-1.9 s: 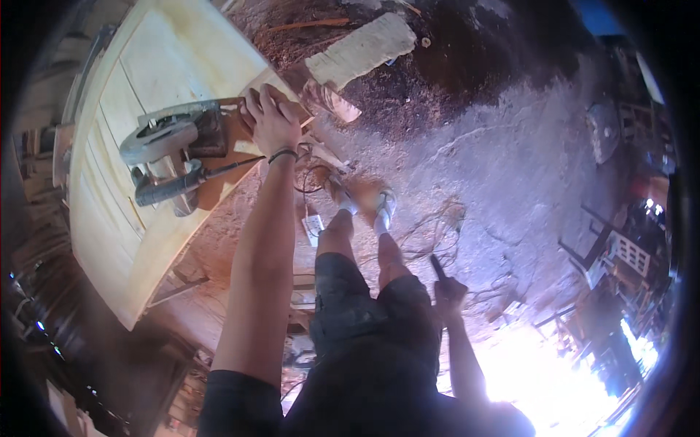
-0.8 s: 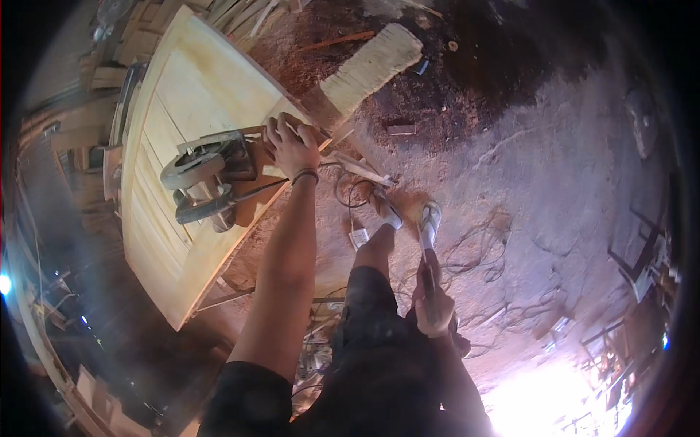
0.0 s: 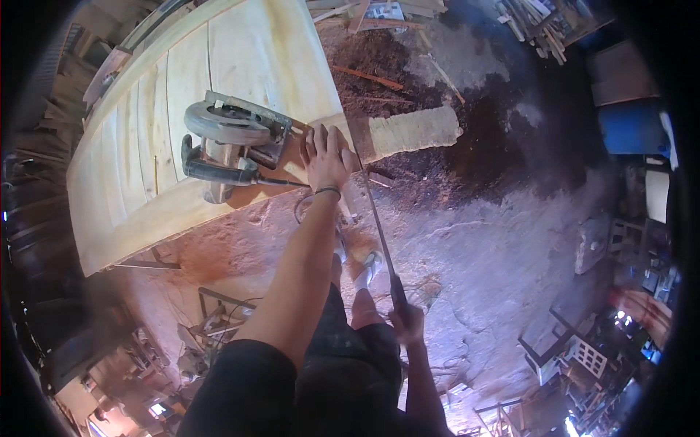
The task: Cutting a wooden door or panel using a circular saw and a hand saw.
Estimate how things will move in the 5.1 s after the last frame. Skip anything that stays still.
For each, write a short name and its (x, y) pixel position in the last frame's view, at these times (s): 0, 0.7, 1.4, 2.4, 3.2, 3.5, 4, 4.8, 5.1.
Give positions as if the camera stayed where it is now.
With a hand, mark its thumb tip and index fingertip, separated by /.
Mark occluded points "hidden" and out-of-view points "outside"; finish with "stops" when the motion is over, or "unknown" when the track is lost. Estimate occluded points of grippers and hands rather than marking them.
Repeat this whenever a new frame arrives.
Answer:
grey corded circular saw: (233, 142) (233, 142) (233, 142) (353, 223) (541, 238) (557, 224) (578, 159) outside outside
hand saw with dark handle: (383, 235) (388, 154) (182, 120) stops
left hand: (347, 148)/(335, 125) (369, 168)/(368, 157) (293, 276)/(294, 272) (328, 266)/(326, 258) (490, 274)/(487, 255) (500, 273)/(492, 262) (497, 170)/(491, 162) (399, 105)/(395, 119) (451, 92)/(449, 105)
right hand: (391, 308)/(394, 301) (347, 300)/(360, 290) (173, 173)/(167, 154) (353, 247)/(361, 227) (543, 232)/(542, 227) (572, 216)/(571, 215) (595, 161)/(592, 166) outside outside

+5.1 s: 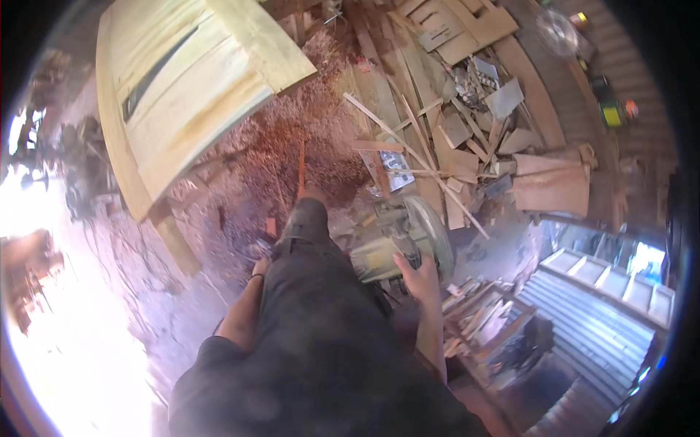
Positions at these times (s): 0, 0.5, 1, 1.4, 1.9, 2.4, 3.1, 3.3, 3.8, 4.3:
grey corded circular saw: (405, 246) (407, 119) (358, 54) (344, 48) (337, 62) (338, 61) (341, 56) (334, 57) (341, 69) (340, 71)
left hand: (272, 259)/(267, 260) (291, 238)/(288, 241) (318, 263)/(321, 268) (356, 194)/(339, 198) (337, 72)/(341, 86) (338, 67)/(335, 83) (340, 54)/(338, 70) (337, 54)/(333, 69) (338, 78)/(335, 96) (334, 78)/(336, 92)
right hand: (396, 257)/(401, 251) (418, 157)/(423, 146) (392, 72)/(385, 67) (383, 54)/(372, 52) (387, 68)/(382, 64) (373, 67)/(359, 63) (377, 56)/(353, 54) (376, 55)/(353, 54) (374, 80)/(344, 76) (382, 78)/(363, 77)

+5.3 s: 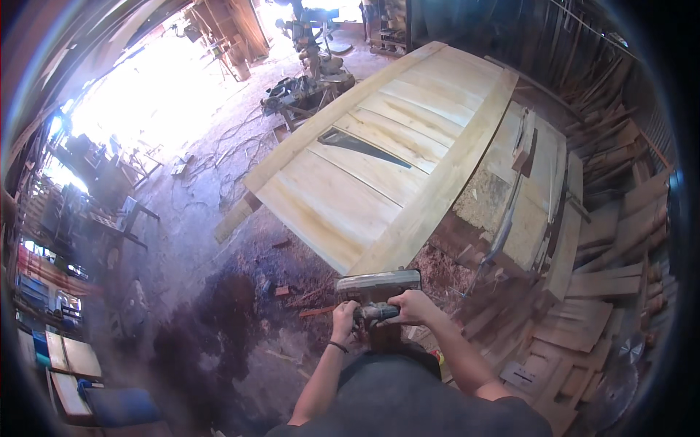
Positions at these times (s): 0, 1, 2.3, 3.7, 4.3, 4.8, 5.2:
grey corded circular saw: (377, 303) (370, 306) (370, 307) (371, 318) stops
left hand: (354, 303)/(358, 306) (339, 308)/(348, 311) (335, 307)/(345, 312) (335, 318)/(343, 323) stops
right hand: (382, 324)/(392, 310) (398, 321)/(393, 323) (401, 326)/(402, 323) (411, 318)/(409, 316) stops

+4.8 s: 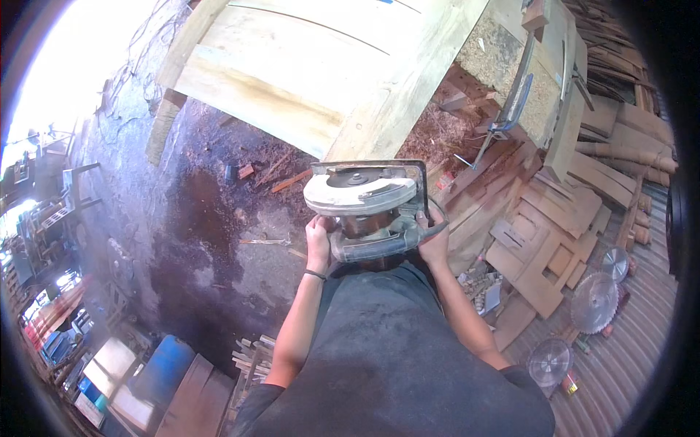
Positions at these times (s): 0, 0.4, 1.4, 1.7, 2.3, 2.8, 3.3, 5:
grey corded circular saw: (367, 211) (366, 210) (366, 208) (367, 204) (369, 201) (369, 196) (373, 193) (381, 180)
left hand: (321, 212)/(333, 219) (318, 214)/(332, 212) (324, 212)/(334, 218) (323, 212)/(336, 216) (325, 209)/(335, 214) (322, 206)/(336, 207) (328, 201)/(341, 205) (336, 190)/(350, 193)
right hand: (418, 211)/(418, 208) (418, 211)/(417, 208) (403, 234)/(407, 220) (400, 233)/(402, 224) (409, 226)/(407, 224) (400, 226)/(404, 217) (399, 225)/(403, 213) (405, 216)/(409, 209)

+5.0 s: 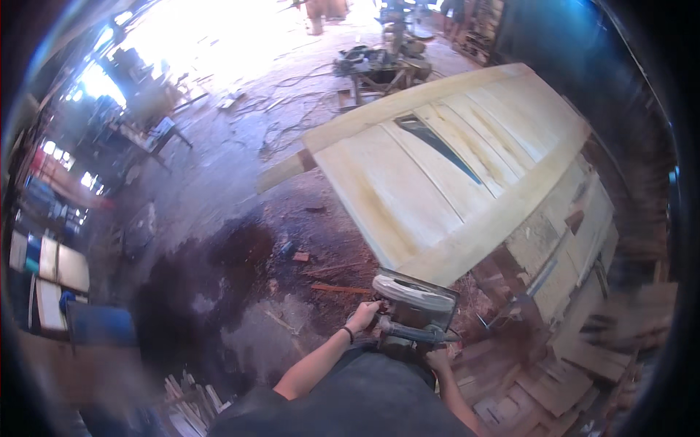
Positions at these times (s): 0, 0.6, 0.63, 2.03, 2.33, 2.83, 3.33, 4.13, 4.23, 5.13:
grey corded circular saw: (412, 311) (400, 308) (400, 309) (409, 334) (410, 346) (407, 340) (404, 348) stops
left hand: (379, 301)/(387, 309) (370, 300)/(381, 304) (370, 299)/(381, 302) (408, 327)/(397, 329) (411, 341)/(402, 338) (402, 338)/(393, 335) (381, 343)/(378, 344) (376, 347)/(377, 346) stops
right hand: (416, 349)/(421, 345) (412, 338)/(418, 335) (411, 338)/(417, 334) (414, 371)/(415, 357) (408, 378)/(415, 370) (396, 366)/(407, 345) (377, 380)/(385, 352) (382, 383)/(387, 353) (382, 383)/(387, 354) (383, 376)/(388, 348)

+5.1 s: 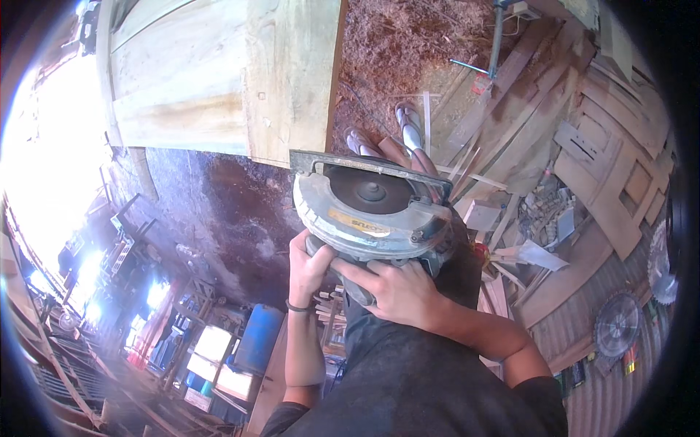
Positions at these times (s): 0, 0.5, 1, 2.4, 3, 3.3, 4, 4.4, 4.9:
grey corded circular saw: (369, 216) (367, 217) (366, 217) (358, 210) (364, 201) (364, 200) (365, 202) (362, 198) (366, 205)
left hand: (329, 246)/(335, 232) (327, 246)/(333, 231) (327, 246)/(332, 231) (320, 227)/(324, 225) (326, 215)/(330, 217) (329, 216)/(330, 221) (331, 214)/(332, 218) (333, 215)/(334, 216) (214, 355)/(211, 344)
right hand: (364, 290)/(335, 259) (364, 299)/(336, 258) (363, 297)/(333, 259) (350, 286)/(325, 249) (356, 274)/(331, 236) (358, 272)/(332, 234) (357, 271)/(334, 234) (355, 274)/(334, 231) (361, 268)/(342, 229)

